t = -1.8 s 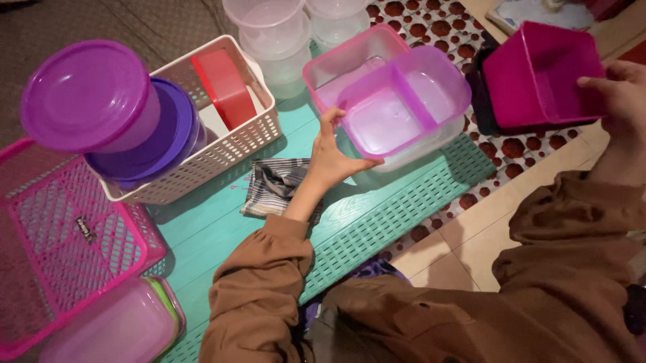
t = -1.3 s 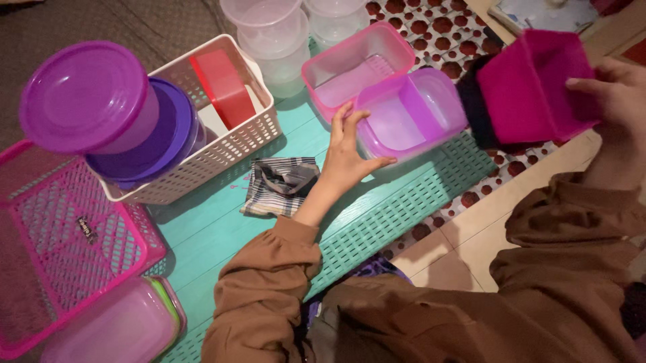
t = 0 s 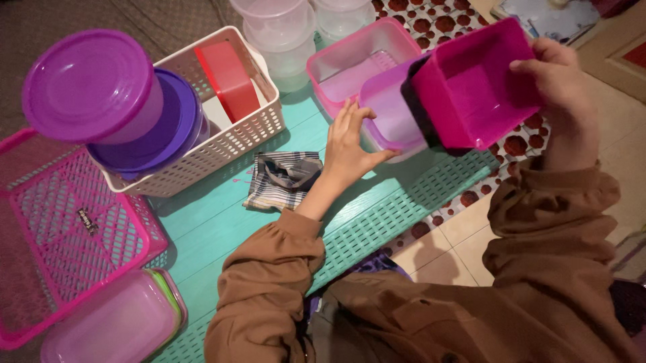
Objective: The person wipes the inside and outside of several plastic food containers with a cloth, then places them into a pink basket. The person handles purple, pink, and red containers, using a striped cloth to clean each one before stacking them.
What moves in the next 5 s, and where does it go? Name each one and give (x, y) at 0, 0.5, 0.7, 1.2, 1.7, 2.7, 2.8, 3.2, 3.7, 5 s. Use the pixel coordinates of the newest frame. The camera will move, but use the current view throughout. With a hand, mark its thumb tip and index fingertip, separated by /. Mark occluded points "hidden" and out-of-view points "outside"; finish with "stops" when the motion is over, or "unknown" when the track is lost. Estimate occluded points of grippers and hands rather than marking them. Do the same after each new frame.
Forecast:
purple divided container: (394, 113) (394, 113) (394, 113) (394, 113) (394, 113) (394, 113) (394, 113) (394, 113) (394, 113) (433, 98)
magenta rectangular container: (478, 86) (462, 91) (459, 93) (379, 172) (355, 209) (347, 197) (341, 190) (350, 217) (316, 239) hidden
black rectangular container: (417, 107) (405, 115) (399, 116) hidden hidden hidden (373, 237) (500, 185) (373, 196) (360, 211)
left hand: (396, 153)/(372, 116) (402, 156)/(374, 120) (396, 153)/(362, 99) (322, 178)/(324, 153) (304, 201)/(311, 187) (290, 178)/(288, 169) (279, 176)/(277, 168) (294, 197)/(291, 193) (304, 182)/(304, 190) (388, 125)/(374, 107)
right hand: (517, 67)/(515, 61) (504, 72)/(502, 64) (507, 71)/(505, 63) (426, 140)/(412, 81) (393, 195)/(382, 148) (395, 197)/(386, 168) (406, 194)/(398, 164) (564, 156)/(551, 124) (428, 171)/(412, 159) (487, 76)/(473, 79)

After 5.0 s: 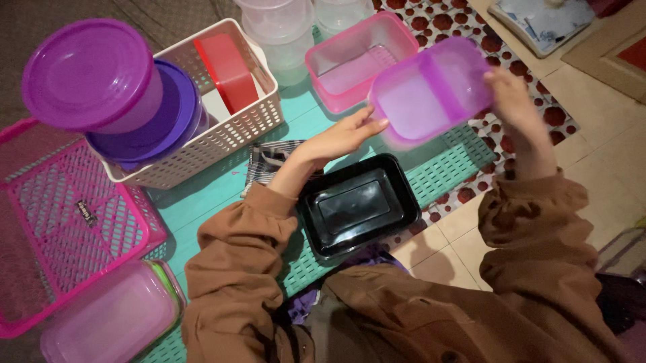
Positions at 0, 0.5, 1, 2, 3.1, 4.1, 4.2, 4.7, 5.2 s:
purple divided container: (432, 93) (369, 178) (363, 198) (400, 96) (333, 105) outside outside (27, 156) (27, 160)
black rectangular container: (358, 207) (358, 207) (357, 189) (354, 156) (351, 158) (36, 264) hidden hidden hidden
left hand: (387, 120)/(373, 103) (324, 215)/(294, 184) (319, 233)/(289, 208) (350, 120)/(333, 115) (273, 115)/(278, 115) outside outside outside/(10, 178) (5, 179)/outside
right hand: (486, 72)/(472, 75) (443, 161)/(437, 122) (420, 181)/(419, 150) (456, 56)/(430, 68) (399, 57)/(348, 57) outside outside (36, 111)/(41, 101) (53, 126)/(45, 91)

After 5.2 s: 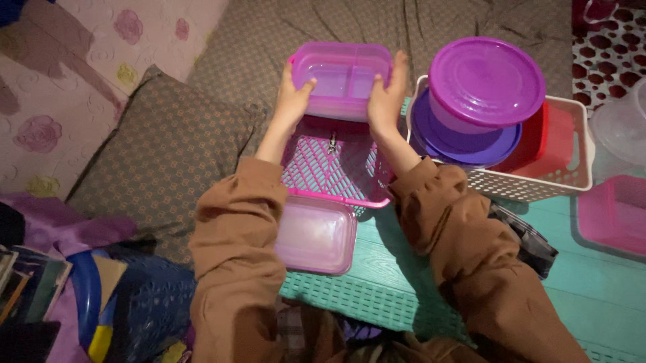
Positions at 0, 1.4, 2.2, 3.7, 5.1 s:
translucent pink container: (616, 214) (616, 214) (637, 221) (326, 151) (312, 152)
left hand: (312, 77)/(291, 55) (525, 351)/(542, 311) (613, 221)/(593, 207) (272, 153)/(269, 137) (395, 98)/(393, 68)
right hand: (379, 72)/(402, 46) (552, 352)/(576, 328) outside (366, 172)/(368, 137) (595, 105)/(590, 75)

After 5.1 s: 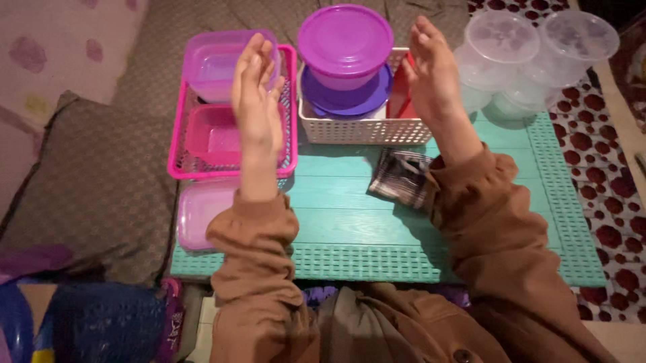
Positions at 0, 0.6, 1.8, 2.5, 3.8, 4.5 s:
round tub with purple lid: (345, 44) (350, 44) (389, 175) (550, 144) (586, 137) (586, 137)
round tub with blue lid: (346, 95) (346, 95) (346, 95) (346, 95) (349, 84) (456, 68)
left hand: (255, 60)/(258, 38) (311, 59)/(300, 40) (353, 201)/(339, 169) (502, 152)/(500, 134) (328, 84)/(298, 70) (409, 84)/(379, 41)
right hand: (424, 42)/(422, 20) (403, 48)/(394, 25) (432, 197)/(429, 175) (582, 162)/(574, 147) (390, 85)/(390, 74) (525, 104)/(530, 59)

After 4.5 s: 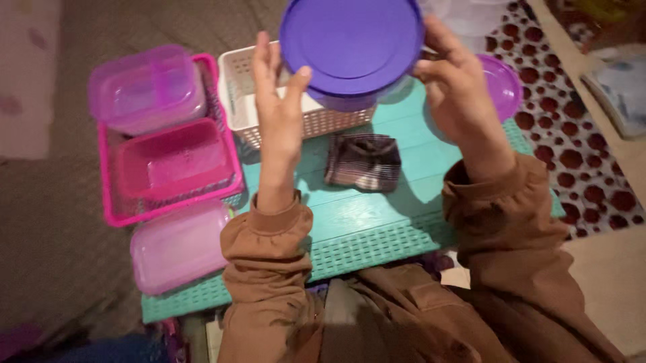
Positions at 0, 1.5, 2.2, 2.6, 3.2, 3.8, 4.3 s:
round tub with blue lid: (351, 44) (491, 72) stops
small red square container: hidden (346, 61) (332, 30) (332, 179) (321, 205) (307, 205) (307, 205)
red square lid: hidden (330, 57) (328, 19) (330, 175) (320, 201) (306, 201) (306, 201)
left hand: (305, 74)/(263, 37) (326, 62)/(320, 63) (342, 73)/(326, 44) (343, 223)/(276, 161) (324, 223)/(281, 175) (311, 68)/(306, 43) (301, 31)/(304, 40)
right hand: (422, 67)/(414, 18) (343, 69)/(356, 26) (381, 36)/(381, 0) (378, 190)/(369, 145) (350, 200)/(351, 168) (238, 273)/(217, 270) (293, 323)/(271, 323)

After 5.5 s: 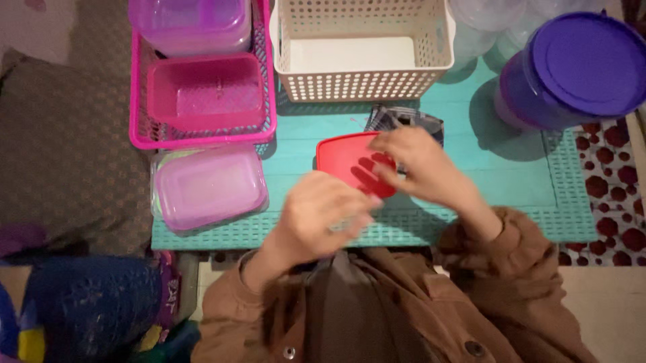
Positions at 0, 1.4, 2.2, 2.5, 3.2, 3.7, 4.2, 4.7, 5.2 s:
small red square container: (353, 166) (346, 187) (323, 196) (338, 179) (336, 176) (345, 181) (353, 179) (356, 171) (355, 177)
red square lid: (353, 162) (345, 179) (341, 170) (388, 140) (405, 156) stops
striped cloth: (408, 121) (408, 121) (408, 121) (408, 121) (408, 121) (414, 120) (386, 130) (340, 183) (344, 179)
left hand: (365, 219)/(368, 205) (332, 225)/(300, 153) (331, 220)/(297, 151) (320, 214)/(308, 152) (336, 215)/(317, 157) (348, 221)/(314, 154) (357, 219)/(304, 154) (352, 214)/(297, 158) (358, 219)/(311, 155)
right hand: (379, 175)/(373, 149) (329, 224)/(320, 190) (334, 199)/(335, 181) (420, 154)/(422, 139) (425, 146)/(436, 126) (434, 123)/(441, 119) (405, 160)/(417, 163) (363, 223)/(332, 195) (378, 197)/(351, 174)

